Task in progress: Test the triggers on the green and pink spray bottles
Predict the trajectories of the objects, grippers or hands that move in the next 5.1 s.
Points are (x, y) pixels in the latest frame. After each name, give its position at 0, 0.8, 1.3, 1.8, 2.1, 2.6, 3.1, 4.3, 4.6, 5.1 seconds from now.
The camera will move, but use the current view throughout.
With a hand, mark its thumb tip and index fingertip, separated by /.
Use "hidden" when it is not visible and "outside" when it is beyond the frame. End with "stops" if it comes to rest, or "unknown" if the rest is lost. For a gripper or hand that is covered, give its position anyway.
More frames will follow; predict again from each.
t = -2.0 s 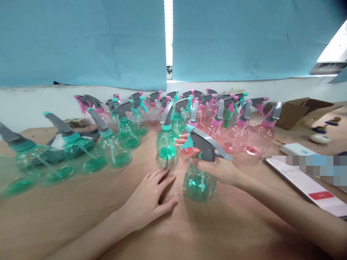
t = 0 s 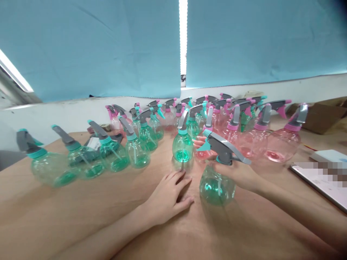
right hand: (210, 163)/(196, 152) (212, 161)/(209, 162) (210, 163)/(196, 151) (212, 164)/(198, 153) (211, 164)/(195, 147) (210, 164)/(194, 146) (210, 164)/(194, 144) (212, 165)/(197, 152) (212, 166)/(195, 143) (212, 166)/(195, 144)

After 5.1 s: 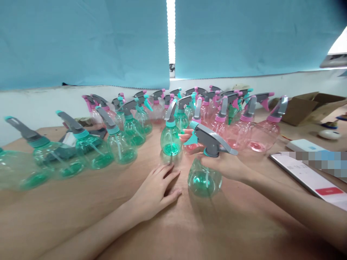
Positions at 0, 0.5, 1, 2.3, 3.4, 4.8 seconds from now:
green spray bottle: (206, 170) (206, 171) (206, 171) (203, 169) (154, 160) (145, 140)
right hand: (199, 159)/(181, 137) (201, 159)/(183, 142) (199, 158)/(184, 142) (191, 156)/(182, 135) (152, 160)/(160, 150) (170, 142)/(180, 134)

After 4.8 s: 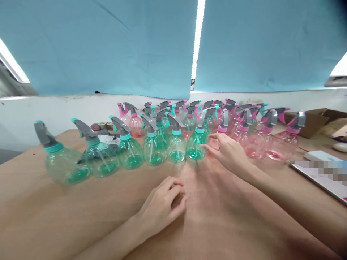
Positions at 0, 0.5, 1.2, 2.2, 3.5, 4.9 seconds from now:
green spray bottle: (197, 142) (198, 144) (234, 192) (246, 179) hidden (246, 164)
left hand: (183, 197)/(186, 199) (180, 194)/(184, 194) (239, 224)/(219, 176) (249, 208)/(229, 172) (219, 189)/(215, 173) (218, 188)/(214, 173)
right hand: (203, 144)/(209, 138) (194, 138)/(204, 134) (260, 202)/(237, 177) (236, 166)/(227, 146) unknown

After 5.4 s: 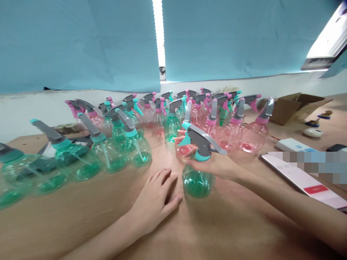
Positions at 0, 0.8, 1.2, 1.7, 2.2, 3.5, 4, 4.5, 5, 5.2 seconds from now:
right hand: (186, 161)/(175, 143) (192, 158)/(188, 154) (189, 160)/(178, 150) (188, 160)/(182, 160) (188, 161)/(189, 163) (190, 161)/(191, 161) (187, 162)/(192, 164) stops

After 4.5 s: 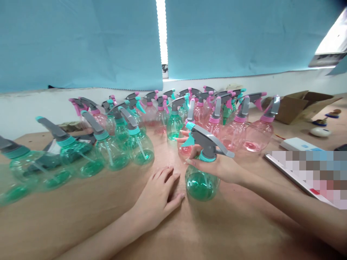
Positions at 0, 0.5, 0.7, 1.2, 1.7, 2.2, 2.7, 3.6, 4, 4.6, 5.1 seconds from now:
right hand: (189, 162)/(194, 163) (189, 162)/(195, 164) (189, 162)/(195, 164) (190, 162)/(193, 163) (195, 163)/(192, 159) (188, 160)/(185, 159) (187, 161)/(186, 162) (188, 160)/(190, 162) (189, 159)/(192, 163) (191, 160)/(194, 162) (185, 164)/(187, 158)

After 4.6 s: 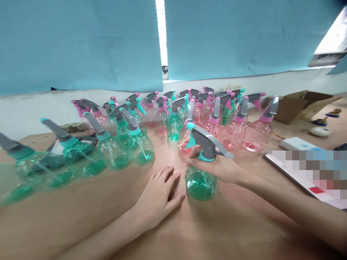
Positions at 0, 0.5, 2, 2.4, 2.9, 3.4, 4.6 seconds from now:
green spray bottle: (203, 173) (201, 175) (164, 146) (164, 143) (162, 141) (164, 138) (164, 138)
pink spray bottle: (187, 137) (187, 137) (187, 137) (187, 137) (187, 137) (187, 137) (203, 175)
left hand: (182, 194)/(181, 176) (183, 193)/(183, 177) (161, 208)/(166, 189) (160, 209)/(166, 190) (159, 207)/(165, 189) (158, 201)/(165, 187) (213, 200)/(205, 162)
right hand: (191, 160)/(193, 161) (184, 163)/(187, 158) (159, 146)/(169, 137) (159, 144)/(170, 131) (157, 146)/(170, 125) (195, 143)/(199, 138) (213, 187)/(197, 149)

